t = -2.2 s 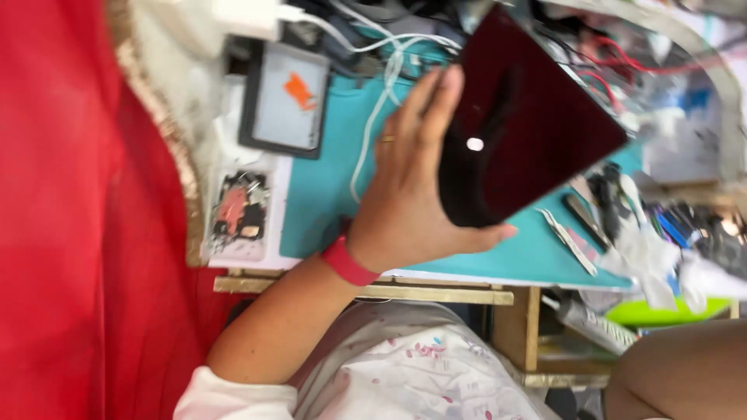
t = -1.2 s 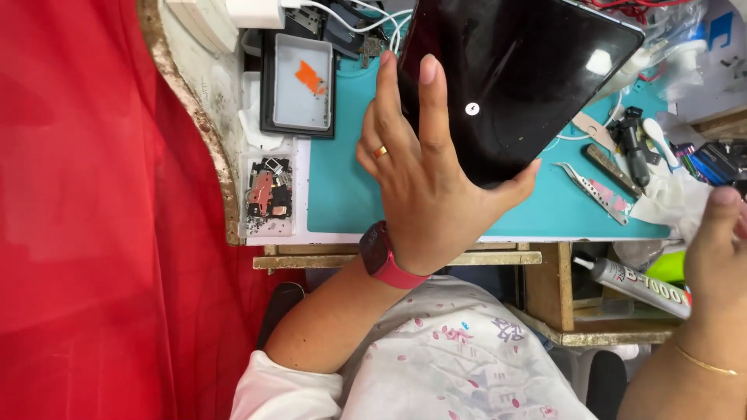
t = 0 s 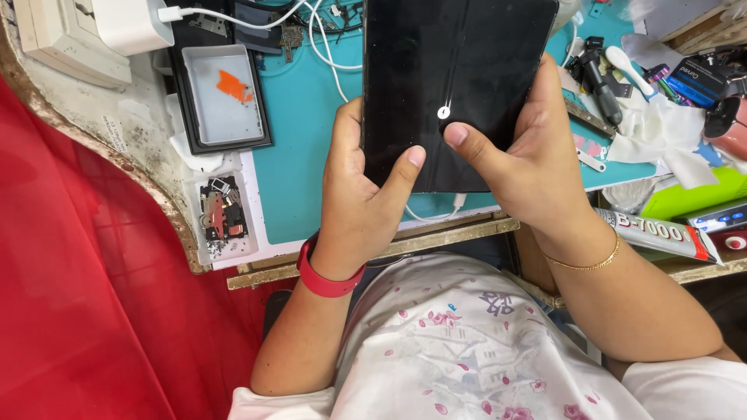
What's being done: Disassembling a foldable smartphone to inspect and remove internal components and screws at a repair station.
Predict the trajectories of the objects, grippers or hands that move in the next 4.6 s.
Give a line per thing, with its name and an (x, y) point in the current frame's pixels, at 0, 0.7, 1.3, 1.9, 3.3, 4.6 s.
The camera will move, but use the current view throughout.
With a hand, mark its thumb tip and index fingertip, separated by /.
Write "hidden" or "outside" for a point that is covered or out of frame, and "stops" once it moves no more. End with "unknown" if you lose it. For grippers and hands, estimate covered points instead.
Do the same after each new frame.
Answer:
foldable smartphone: (453, 87) (454, 92) (454, 89) (455, 84) (467, 199) (391, 152)
white charging cable: (331, 68) (331, 68) (331, 68) (317, 126) (298, 88) (298, 88)
left hand: (415, 144)/(387, 90) (410, 147)/(382, 101) (408, 195)/(352, 154) (419, 193)/(414, 183) (408, 232)/(431, 208) (351, 145)/(318, 177)
right hand: (451, 122)/(491, 48) (483, 123)/(497, 44) (485, 104)/(492, 53) (475, 119)/(500, 64) (497, 248)/(491, 172) outside

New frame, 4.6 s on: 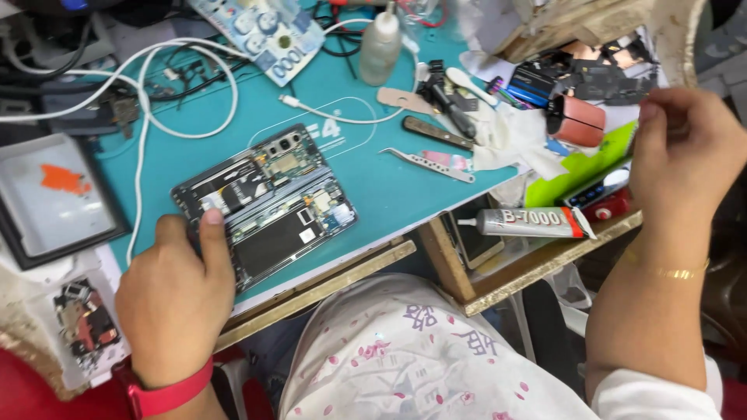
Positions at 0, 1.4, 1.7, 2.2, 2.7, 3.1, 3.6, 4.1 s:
pink vape with black mouthpiece: (578, 120) (578, 120) (578, 120) (577, 118) (451, 186) (401, 242) (379, 261) (362, 275)
flat black charging coil plate: (607, 82) (460, 151) (259, 93) (208, 87) stops
black ring strap: (556, 114) (556, 114) (556, 114) (554, 112) (439, 180) (546, 69) (561, 97) (561, 97)
left hand: (209, 214)/(186, 253) (197, 239)/(189, 268) (189, 246)/(187, 271) (279, 262)/(275, 263) (482, 211)/(488, 187) (404, 264)/(417, 242) (382, 275)/(393, 286) (369, 288)/(382, 269)
right hand: (653, 111)/(644, 100) (510, 145)/(524, 117) (319, 97)/(304, 81) (569, 137)/(592, 89) (482, 217)/(486, 177) (567, 90)/(568, 69) (655, 67)/(649, 51) (608, 50)/(641, 38)

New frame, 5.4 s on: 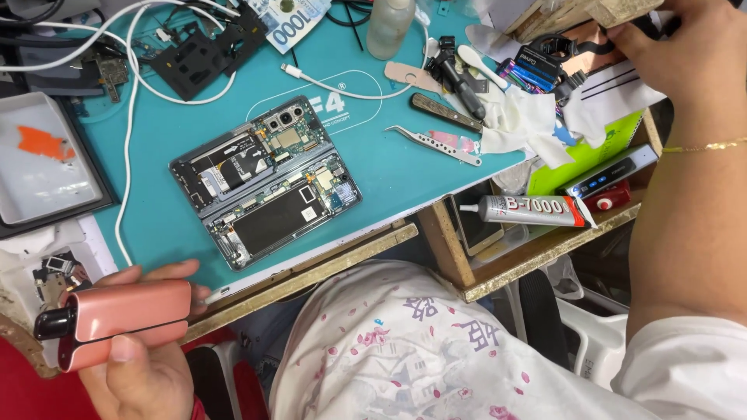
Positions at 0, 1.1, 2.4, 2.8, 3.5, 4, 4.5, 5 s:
pink vape with black mouthpiece: (119, 322) (117, 320) (97, 322) (86, 379) outside hidden hidden hidden
black L-shaped speaker bracket: hidden (642, 37) (493, 117) (344, 149) stops
small black speaker module: hidden hidden hidden (427, 113) (396, 132) (295, 174) (215, 254) (211, 254)
left hand: (123, 335)/(136, 276) (117, 327)/(133, 274) (70, 346)/(134, 280) (99, 401)/(141, 346) outside outside outside outside
right hand: (622, 29)/(638, 21) (676, 16)/(686, 22) (482, 116)/(476, 116) (391, 94)/(383, 90) (385, 124)/(377, 120) (301, 159)/(295, 151) (204, 244)/(192, 239) (222, 230)/(199, 244)

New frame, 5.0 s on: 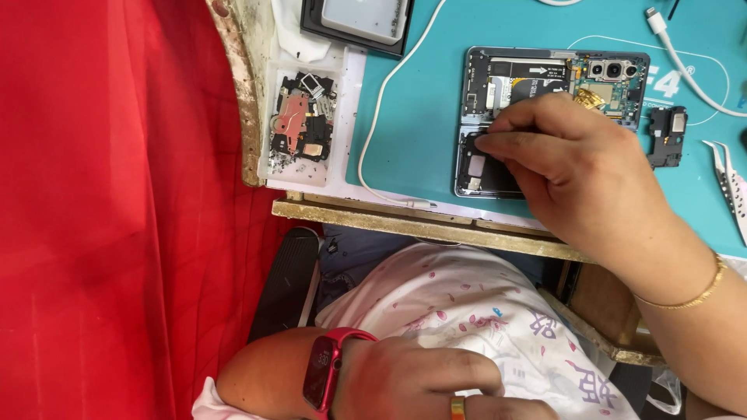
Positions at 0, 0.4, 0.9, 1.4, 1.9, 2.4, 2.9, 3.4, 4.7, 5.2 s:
pink vape with black mouthpiece: hidden hidden hidden (427, 253) (462, 222) (467, 206) (435, 212) (427, 207) (491, 200) (463, 196)
left hand: outside outside (486, 391)/(524, 390) (459, 268)/(435, 246) (447, 225)/(444, 214) (458, 204)/(446, 204) (420, 203)/(418, 210) (422, 199)/(415, 208) (463, 220)/(475, 189) (439, 197)/(444, 194)
right hand: (509, 146)/(479, 146) (505, 144)/(476, 146) (523, 170)/(491, 162) (483, 221)/(499, 189) (492, 214)/(536, 189) (491, 206)/(509, 185) (499, 211)/(506, 214) (496, 214)/(497, 222) (546, 193)/(549, 188) (530, 191)/(529, 179)

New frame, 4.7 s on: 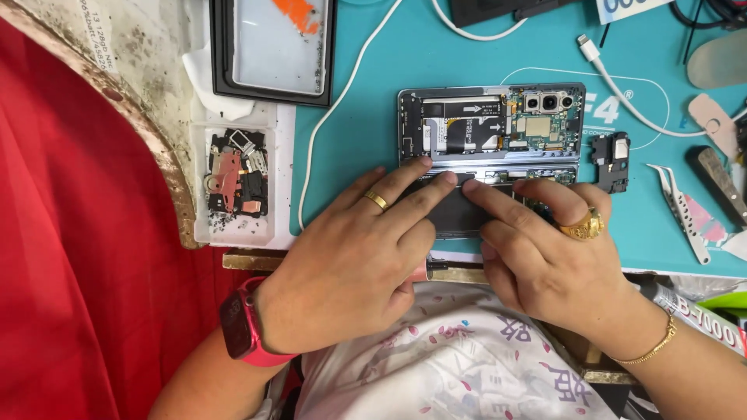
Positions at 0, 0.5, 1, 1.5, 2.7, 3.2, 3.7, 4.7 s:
pink vape with black mouthpiece: (425, 270) (391, 275) (391, 278) (377, 282) (525, 381) (707, 336) (657, 345) (657, 345)
black L-shaped speaker bracket: (610, 162) (610, 162) (610, 162) (610, 162) (610, 162) (610, 162) (610, 162) (591, 236)
left hand: (410, 275)/(420, 243) (381, 258)/(385, 256) (389, 264)/(392, 251) (370, 263)/(374, 259) (530, 393)/(482, 362) unknown
right hand: (492, 241)/(496, 235) (477, 239)/(475, 227) (470, 240)/(470, 228) (466, 243)/(468, 233) (581, 409)/(568, 323) (711, 333)/(712, 308) (704, 260)/(706, 231) (651, 254)/(646, 261)

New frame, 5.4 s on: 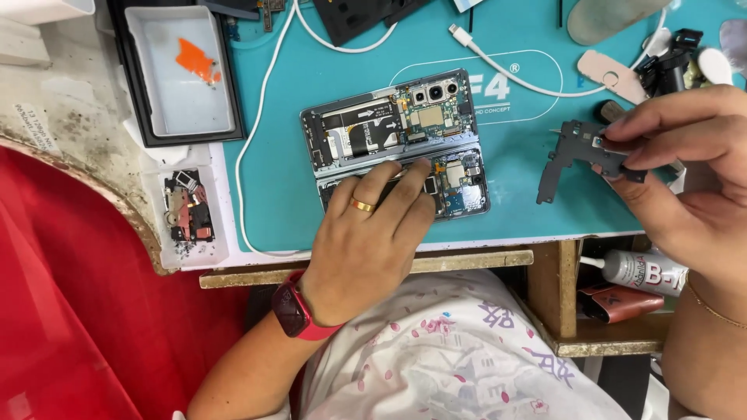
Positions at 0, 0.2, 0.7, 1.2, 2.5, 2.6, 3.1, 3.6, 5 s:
black L-shaped speaker bracket: (586, 154) (549, 168) (470, 207) (455, 194) (468, 181) (468, 181) (466, 176) stops
left hand: (406, 207)/(422, 207) (412, 208)/(428, 200) (438, 222)/(436, 203) (415, 174)/(431, 166) (474, 218)/(453, 151) (474, 217)/(453, 151) (473, 206)/(453, 147) (445, 205)/(464, 181) (449, 205)/(470, 186)
right hand: (618, 167)/(641, 157) (581, 176)/(591, 179) (499, 236)/(502, 233) (562, 159)/(554, 164) (539, 216)/(524, 213) (539, 218)/(525, 214) (504, 233)/(502, 228) (508, 235)/(512, 234) (524, 205)/(518, 211)

